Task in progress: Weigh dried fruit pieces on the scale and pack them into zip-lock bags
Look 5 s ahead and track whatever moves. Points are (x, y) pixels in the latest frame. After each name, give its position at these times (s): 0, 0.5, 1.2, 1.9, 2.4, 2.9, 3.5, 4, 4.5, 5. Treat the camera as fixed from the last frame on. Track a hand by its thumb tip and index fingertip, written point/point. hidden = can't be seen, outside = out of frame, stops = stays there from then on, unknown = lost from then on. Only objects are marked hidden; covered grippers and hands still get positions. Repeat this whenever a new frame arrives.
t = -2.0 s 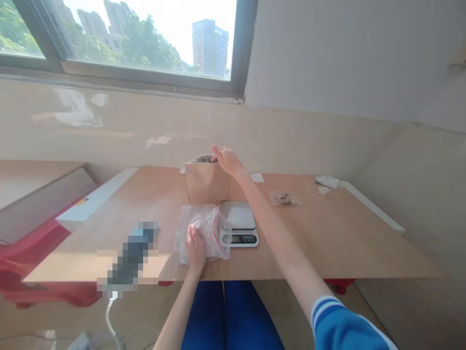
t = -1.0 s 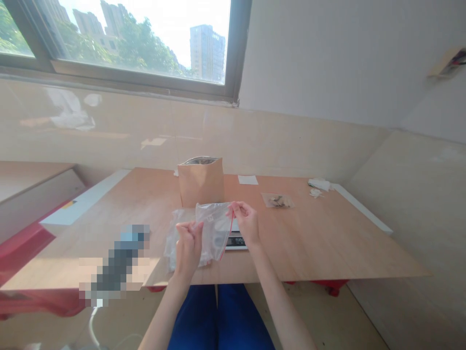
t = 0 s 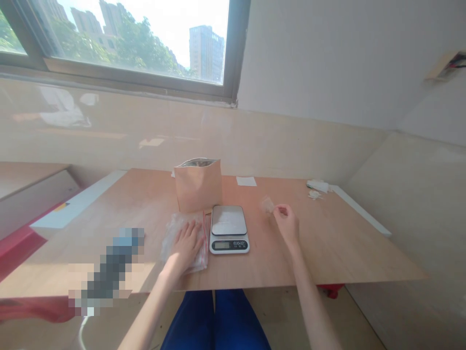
clear zip-lock bag with red seal: (269, 208) (233, 257) (214, 242) (215, 235) (203, 234) (198, 234) (187, 234) (187, 241) stops
handful of dried fruit pieces: (269, 208) (240, 263) (225, 248) (212, 236) (205, 239) (202, 243) (215, 221) (220, 164) (198, 157) (196, 164)
left hand: (203, 235)/(201, 223) (230, 242)/(221, 255) (218, 239)/(220, 245) (190, 232)/(207, 227) (187, 230)/(199, 222) (187, 226)/(194, 221) (171, 220)/(176, 218) (196, 231)/(198, 219) stops
right hand: (275, 208)/(274, 209) (247, 219)/(248, 215) (219, 244)/(218, 258) (238, 217)/(236, 224) (203, 232)/(201, 233) (193, 236)/(194, 239) (214, 218)/(215, 219) (212, 156)/(216, 154) (195, 162)/(194, 157) (195, 161)/(194, 167)

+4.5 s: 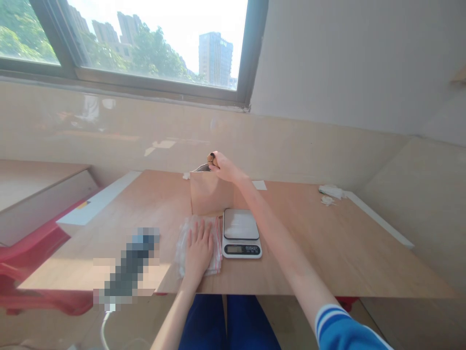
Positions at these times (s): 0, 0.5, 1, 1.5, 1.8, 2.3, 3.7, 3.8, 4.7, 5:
handful of dark and tan dried fruit pieces: hidden hidden hidden hidden hidden (221, 164) (246, 220) (244, 221) (241, 218) (241, 218)
left hand: (210, 237)/(210, 224) (210, 237)/(210, 223) (214, 237)/(210, 223) (213, 232)/(210, 223) (215, 175)/(215, 173) (224, 167)/(218, 171) (244, 211)/(245, 216) (238, 209)/(240, 214) (229, 181)/(232, 181) (212, 163)/(214, 166)
right hand: (210, 165)/(209, 160) (211, 164)/(209, 170) (264, 223)/(259, 222) (280, 231)/(275, 230) (279, 232)/(275, 231) (279, 232)/(274, 230) (242, 225)/(245, 214) (243, 225)/(247, 218) (266, 218)/(262, 217) (271, 224)/(268, 221)

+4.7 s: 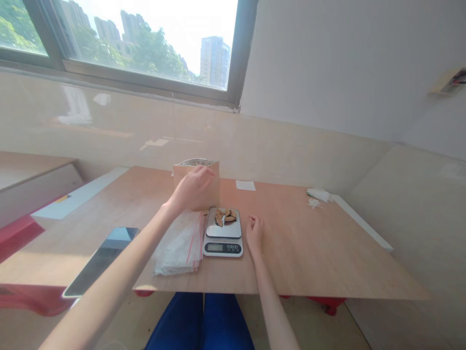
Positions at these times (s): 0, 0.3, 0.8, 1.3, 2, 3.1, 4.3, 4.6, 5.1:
clear zip-lock bag with red seal: (182, 243) (182, 243) (182, 243) (182, 243) (182, 243) (180, 240) (194, 235) (194, 220) (196, 219)
few tan dried fruit slices: hidden hidden hidden hidden (208, 148) (229, 226) stops
left hand: (212, 178)/(215, 179) (198, 160)/(201, 163) unknown
right hand: (250, 218)/(247, 217) (256, 224)/(253, 221) (258, 224)/(255, 221) (258, 225)/(255, 222) (257, 223)/(254, 221) (232, 221)/(235, 221) (218, 248)/(214, 247) (252, 238)/(251, 234) (225, 230)/(225, 222)

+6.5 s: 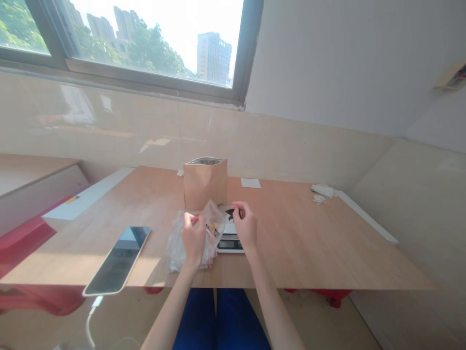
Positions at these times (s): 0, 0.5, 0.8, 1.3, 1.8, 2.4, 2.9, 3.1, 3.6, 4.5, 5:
clear zip-lock bag with red seal: (210, 226) (212, 230) (210, 231) (207, 230) (207, 221) (208, 221) (217, 227) (219, 231) (221, 242) (227, 248) (230, 252)
handful of dark and tan dried fruit pieces: (234, 213) (222, 224) (220, 225) (208, 221) (207, 213) (209, 220) (221, 236) (222, 240) (225, 245) (231, 253) (239, 257)
few tan dried fruit slices: (213, 228) hidden hidden hidden hidden hidden hidden hidden (208, 242) (215, 253) (221, 260)
left hand: (201, 216)/(198, 221) (202, 222)/(201, 229) (199, 223)/(200, 229) (193, 222)/(195, 230) (201, 214)/(201, 223) (194, 215)/(197, 222) (195, 222)/(198, 227) (197, 222)/(201, 221) (200, 224)/(202, 228) (209, 231)/(210, 234) (214, 236)/(214, 240)
right hand: (235, 208)/(231, 205) (233, 212)/(232, 205) (234, 211)/(233, 206) (218, 214)/(221, 204) (207, 215)/(205, 209) (211, 218)/(216, 205) (233, 223)/(225, 224) (237, 226)/(230, 225) (244, 227)/(238, 230) (256, 233)/(247, 237) (259, 234)/(251, 236)

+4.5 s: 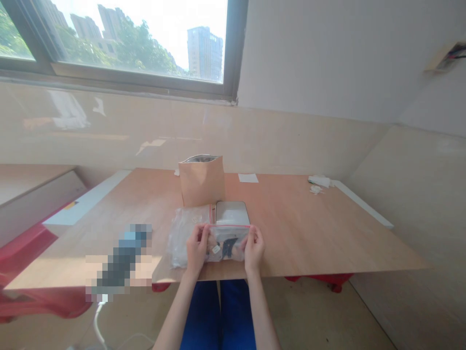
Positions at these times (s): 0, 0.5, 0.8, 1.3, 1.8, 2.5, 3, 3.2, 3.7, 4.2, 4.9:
few tan dried fruit slices: (215, 248) (221, 254) (222, 254) (221, 253) stops
left hand: (208, 227)/(209, 230) (214, 232)/(214, 235) (213, 232)/(212, 238) (212, 232)/(212, 235) (216, 234)/(216, 235) (215, 233)/(215, 236) stops
right hand: (255, 226)/(246, 230) (257, 226)/(250, 230) (260, 228)/(253, 230) (260, 229)/(253, 231) (254, 228)/(250, 229) (253, 228)/(249, 231) (255, 228)/(249, 232) (254, 229)/(247, 234) (246, 233)/(243, 233) stops

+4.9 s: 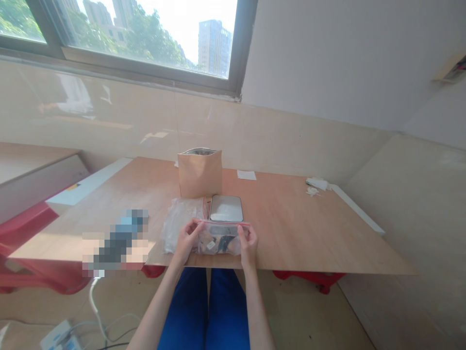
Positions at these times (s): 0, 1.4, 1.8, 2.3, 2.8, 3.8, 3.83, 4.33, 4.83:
left hand: (205, 222)/(203, 228) (209, 226)/(209, 228) (211, 228)/(212, 229) (210, 227)/(209, 231) (217, 232)/(216, 233) (219, 225)/(219, 225) (218, 225)/(218, 225) (205, 216)/(208, 231) (187, 188)/(199, 187)
right hand: (240, 225)/(237, 226) (235, 225)/(233, 226) (230, 227)/(230, 227) (228, 227)/(227, 229) (228, 230)/(227, 235) (221, 223)/(222, 231) (221, 223)/(221, 230) (246, 220)/(225, 229) unknown

